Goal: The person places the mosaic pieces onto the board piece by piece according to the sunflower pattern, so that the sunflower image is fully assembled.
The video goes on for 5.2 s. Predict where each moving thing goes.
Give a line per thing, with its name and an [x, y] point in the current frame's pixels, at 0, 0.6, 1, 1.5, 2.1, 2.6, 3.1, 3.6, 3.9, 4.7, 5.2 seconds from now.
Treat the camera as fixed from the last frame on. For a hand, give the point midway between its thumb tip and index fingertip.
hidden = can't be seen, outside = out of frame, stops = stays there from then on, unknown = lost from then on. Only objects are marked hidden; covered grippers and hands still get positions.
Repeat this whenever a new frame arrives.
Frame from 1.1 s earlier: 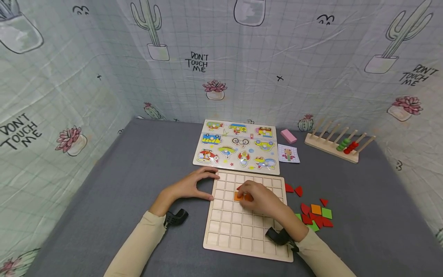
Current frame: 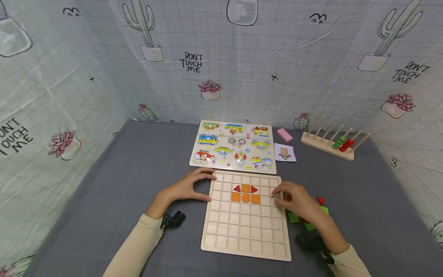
orange square tile: hidden hidden [313, 207] [311, 204] [309, 202] [303, 201] [284, 205] [264, 207] [253, 209] [246, 207] [245, 208]
right hand: [273, 200] [295, 201] [306, 205] [310, 207] [308, 205] [301, 203] [282, 207] [263, 209] [251, 212] [245, 211] [265, 202]

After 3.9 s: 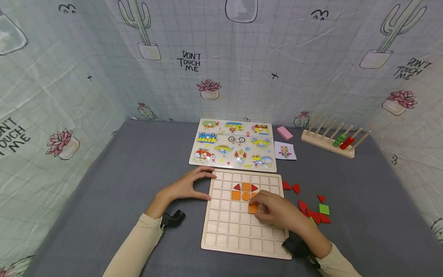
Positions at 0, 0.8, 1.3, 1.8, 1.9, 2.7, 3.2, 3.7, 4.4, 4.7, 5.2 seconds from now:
red triangle tile: [321, 199] [321, 199] [321, 199] [321, 198] [321, 198] [320, 197] [319, 195] [314, 194] [312, 195] [312, 194] [297, 196]
right hand: [251, 212] [245, 210] [265, 201] [290, 196] [297, 196] [319, 199] [317, 198] [313, 198] [309, 197] [309, 197] [293, 200]

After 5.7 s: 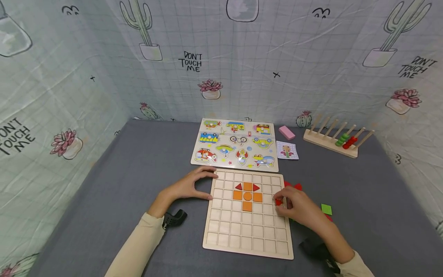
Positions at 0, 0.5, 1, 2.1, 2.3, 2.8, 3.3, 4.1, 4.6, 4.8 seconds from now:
red triangle tile: [278, 202] [262, 205] [258, 207] stops
red triangle tile: [312, 213] [312, 213] [312, 213] hidden hidden hidden [312, 211] [311, 207] [310, 203] [307, 202]
right hand: [274, 205] [259, 208] [256, 211] [267, 208] [276, 207] [299, 203] [310, 214] [307, 211] [306, 207] [303, 205]

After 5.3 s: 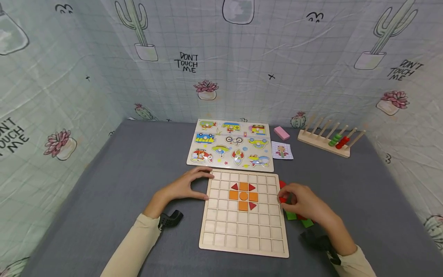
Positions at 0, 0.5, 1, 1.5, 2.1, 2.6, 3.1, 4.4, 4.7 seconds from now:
red triangle tile: [283, 200] [261, 200] [242, 203] [235, 204] stops
right hand: [278, 203] [258, 203] [238, 207] [231, 208] [231, 208] [231, 208] [229, 208] [245, 204] [259, 204]

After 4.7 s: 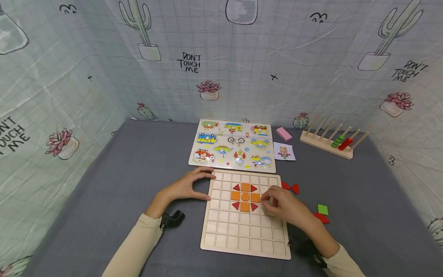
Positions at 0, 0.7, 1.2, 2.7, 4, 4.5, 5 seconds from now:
green square tile: [293, 216] [293, 216] [293, 216] [268, 216] [246, 218] stops
right hand: [261, 205] [288, 206] [290, 220] [264, 218] [245, 223] [244, 222] [258, 210]

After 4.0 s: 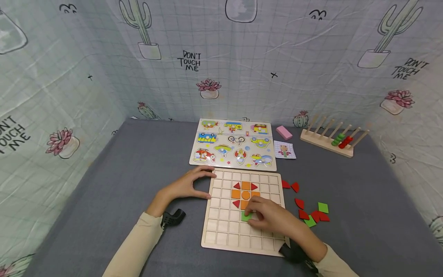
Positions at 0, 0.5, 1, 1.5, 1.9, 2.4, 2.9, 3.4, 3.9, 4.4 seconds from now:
red quarter-circle tile: [285, 185] [285, 185] [285, 185] [285, 185] [286, 185] [287, 190] [290, 191] [280, 196] [266, 209] [259, 217]
right hand: [245, 221] [244, 221] [259, 208] [280, 192] [282, 187] [283, 191] [285, 193] [276, 200] [262, 215] [255, 222]

